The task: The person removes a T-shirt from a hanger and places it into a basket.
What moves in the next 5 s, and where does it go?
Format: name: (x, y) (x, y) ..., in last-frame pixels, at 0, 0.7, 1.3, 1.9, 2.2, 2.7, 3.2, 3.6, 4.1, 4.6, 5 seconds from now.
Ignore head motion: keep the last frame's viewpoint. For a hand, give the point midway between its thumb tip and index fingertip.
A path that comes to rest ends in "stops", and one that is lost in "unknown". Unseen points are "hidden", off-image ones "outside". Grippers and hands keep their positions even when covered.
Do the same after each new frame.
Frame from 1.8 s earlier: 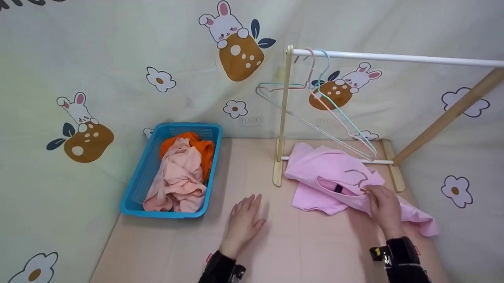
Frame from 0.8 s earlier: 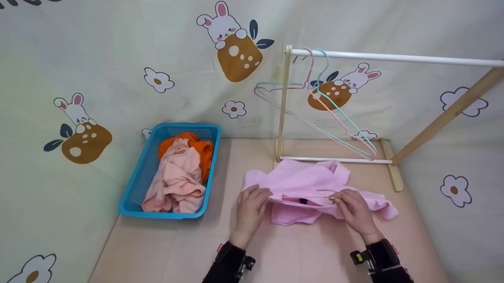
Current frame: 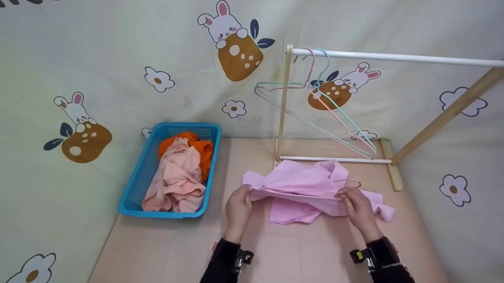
pink wire hanger: (334, 197) (334, 191) (328, 192) (288, 191) (276, 185) (276, 179) (323, 181) (342, 184) (374, 179) (393, 136) (382, 105)
left hand: (249, 191) (244, 192) (251, 201) (284, 230) (286, 232) (283, 232) (280, 220) (285, 224) stops
right hand: (336, 198) (335, 192) (330, 193) (293, 187) (277, 183) (277, 177) (321, 176) (344, 176) (375, 168) (395, 123) (382, 91)

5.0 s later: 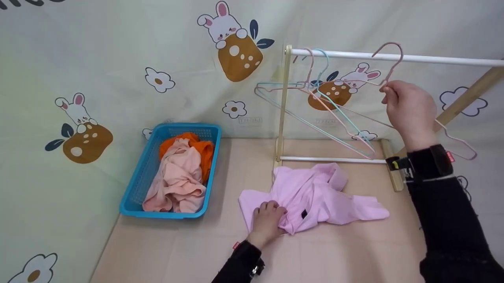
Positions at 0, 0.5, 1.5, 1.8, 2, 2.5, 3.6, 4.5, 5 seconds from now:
pink T-shirt: (310, 198) (310, 198) (310, 198) (312, 197) (312, 197) (313, 200) (298, 200) (281, 191) (247, 153)
pink wire hanger: (381, 105) (363, 100) (350, 107) stops
left hand: (283, 224) (282, 224) (301, 206) (305, 206) (307, 205) (303, 209) (299, 200) (274, 186) (234, 154)
right hand: (381, 91) (362, 89) (373, 152) (349, 176) (337, 182) (330, 193) (312, 194) (310, 198) (315, 204)

